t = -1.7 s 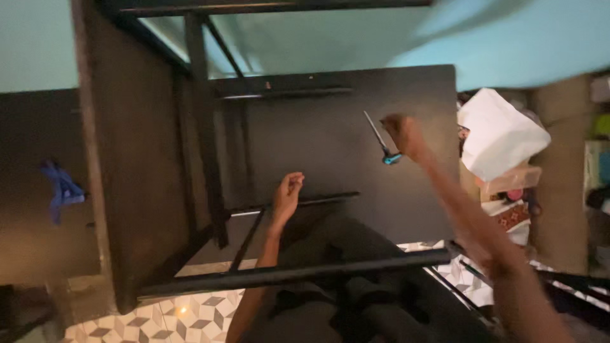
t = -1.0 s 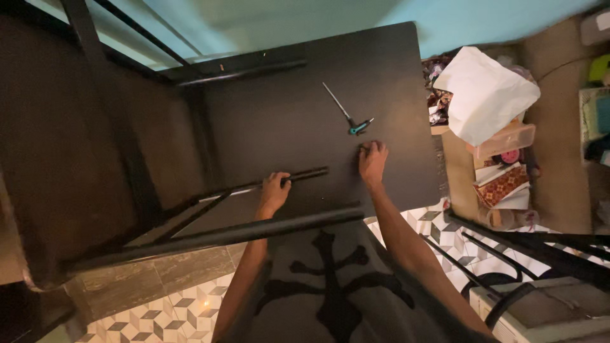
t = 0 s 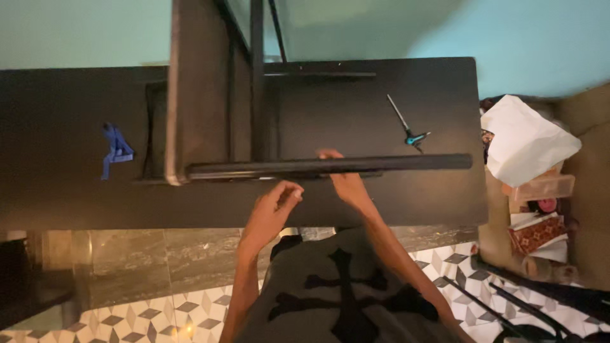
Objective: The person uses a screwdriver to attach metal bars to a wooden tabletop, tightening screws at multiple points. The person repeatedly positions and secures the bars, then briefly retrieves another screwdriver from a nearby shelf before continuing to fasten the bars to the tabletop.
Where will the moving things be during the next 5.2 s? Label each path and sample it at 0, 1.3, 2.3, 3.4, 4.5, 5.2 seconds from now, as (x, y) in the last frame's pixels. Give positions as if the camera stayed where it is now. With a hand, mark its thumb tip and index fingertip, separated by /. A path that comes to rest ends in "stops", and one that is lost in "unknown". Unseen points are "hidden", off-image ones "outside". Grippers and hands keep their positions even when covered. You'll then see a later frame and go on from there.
short flat black metal bar: (257, 76) (267, 74) (272, 69) (281, 48) (289, 40) (292, 51)
left hand: (295, 194)/(297, 191) (257, 166)/(271, 164) (269, 150)/(290, 150) (286, 131)/(297, 128) (290, 129)/(292, 120) (298, 130)/(301, 130)
right hand: (324, 159)/(319, 155) (268, 120)/(271, 120) (280, 85)/(276, 87) (323, 5)/(315, 6) outside outside

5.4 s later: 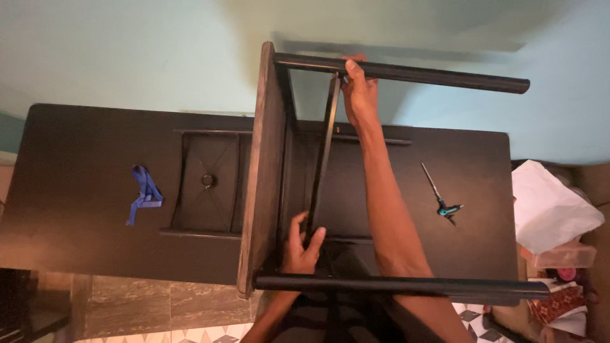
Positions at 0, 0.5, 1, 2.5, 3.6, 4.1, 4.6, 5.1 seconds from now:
short flat black metal bar: (322, 164) (317, 173) (316, 178) (388, 185) (431, 181) (417, 199) (396, 246) (352, 259)
left hand: (320, 230)/(311, 215) (317, 232)/(309, 217) (314, 233)/(307, 218) (359, 212)/(356, 200) (347, 214)/(347, 207) (315, 216)/(317, 212) (293, 228)/(299, 223) (298, 253)/(297, 246)
right hand: (347, 63)/(345, 67) (334, 74)/(339, 56) (332, 70)/(340, 48) (424, 219)/(424, 215) (412, 195)/(417, 187) (417, 216)/(427, 206) (406, 251)/(406, 244) (357, 266)/(353, 253)

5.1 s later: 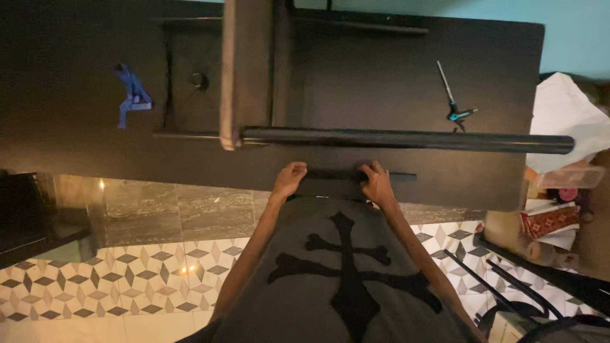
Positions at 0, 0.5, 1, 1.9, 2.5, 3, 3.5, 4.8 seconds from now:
T-handle hex screwdriver with teal and black grip: (451, 100) (451, 100) (451, 100) (451, 100) (451, 100) (451, 100) (451, 100) (439, 97)
short flat black metal bar: (360, 175) (343, 170) stops
left hand: (305, 169)/(304, 164) (257, 162)/(260, 159) (254, 153)/(242, 133) (255, 155)/(243, 134) (255, 154)/(239, 134) (255, 153)/(234, 129) (246, 150)/(237, 143) (256, 143)/(227, 147)
right hand: (364, 182)/(361, 170) (350, 175)/(346, 164) (288, 159)/(290, 147) (282, 148)/(283, 137) (282, 145)/(282, 136) (280, 148)/(278, 140) (272, 160)/(273, 144) (439, 100)/(444, 95)

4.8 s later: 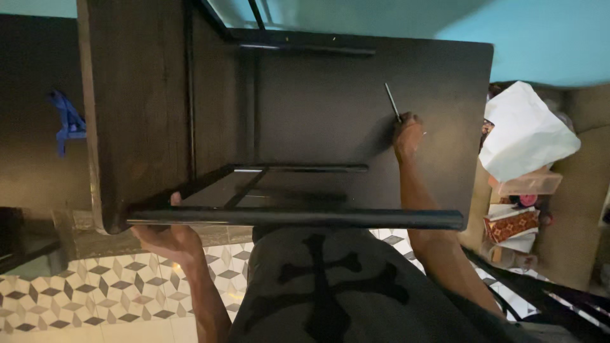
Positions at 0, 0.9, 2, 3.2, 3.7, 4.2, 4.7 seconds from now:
T-handle hex screwdriver with teal and black grip: (398, 116) (358, 197) (279, 203) (292, 179) (262, 228) (250, 218) (231, 220)
left hand: (174, 194)/(145, 197) (194, 203)/(157, 186) (198, 206)/(205, 195) (188, 193)/(195, 188) (221, 303)/(224, 309) (196, 241)/(195, 229) (190, 217)/(197, 212)
right hand: (399, 119)/(404, 114) (352, 196)/(353, 193) (299, 215)/(298, 193) (284, 200)/(287, 192) (269, 218)/(265, 204) (238, 216)/(239, 198) (227, 216)/(226, 198)

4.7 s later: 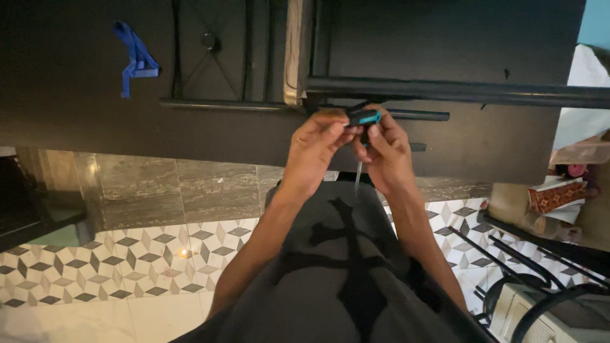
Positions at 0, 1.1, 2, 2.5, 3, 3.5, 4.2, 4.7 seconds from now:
T-handle hex screwdriver with teal and black grip: (363, 139) (350, 130) (379, 137) (443, 107) (442, 99) (437, 95) stops
left hand: (338, 126)/(345, 121) (328, 102)/(318, 97) (346, 139)/(338, 132) (410, 143)/(407, 132) (435, 114)/(430, 103) (446, 116)/(446, 102) (434, 185)/(434, 182) (435, 269)/(432, 264)
right hand: (374, 127)/(366, 113) (362, 103)/(359, 116) (393, 133)/(388, 120) (439, 100)/(440, 82) (442, 97)/(439, 83) (449, 97)/(460, 78) (449, 200)/(452, 195) (446, 302)/(447, 296)

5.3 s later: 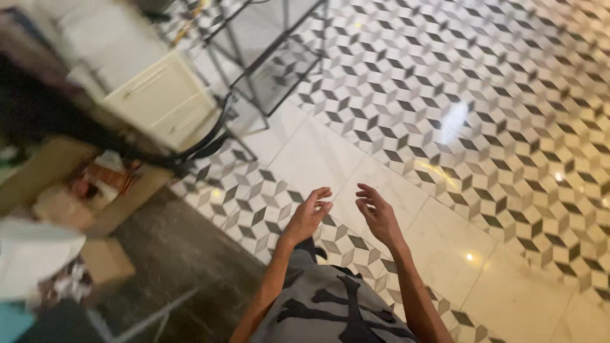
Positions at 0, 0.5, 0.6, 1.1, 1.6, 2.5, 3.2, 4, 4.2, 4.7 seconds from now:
T-handle hex screwdriver with teal and black grip: (98, 287) (98, 287) (98, 287) (98, 287) (98, 287) (98, 287) (98, 287) (141, 329) (146, 329) (154, 334)
T-handle hex screwdriver with teal and black grip: hidden hidden hidden outside outside (352, 93) (258, 317) outside outside outside
left hand: (329, 205)/(328, 190) (355, 133)/(356, 126) (366, 113)/(367, 107) (393, 101)/(394, 95) (374, 99)/(372, 91) (329, 131)/(319, 117) (257, 330)/(253, 319) outside outside outside
right hand: (358, 202)/(359, 186) (395, 156)/(394, 145) (402, 133)/(400, 125) outside outside (348, 103)/(340, 100) (262, 309)/(253, 308) (151, 329)/(137, 330) (146, 333)/(131, 337) (157, 339)/(146, 341)

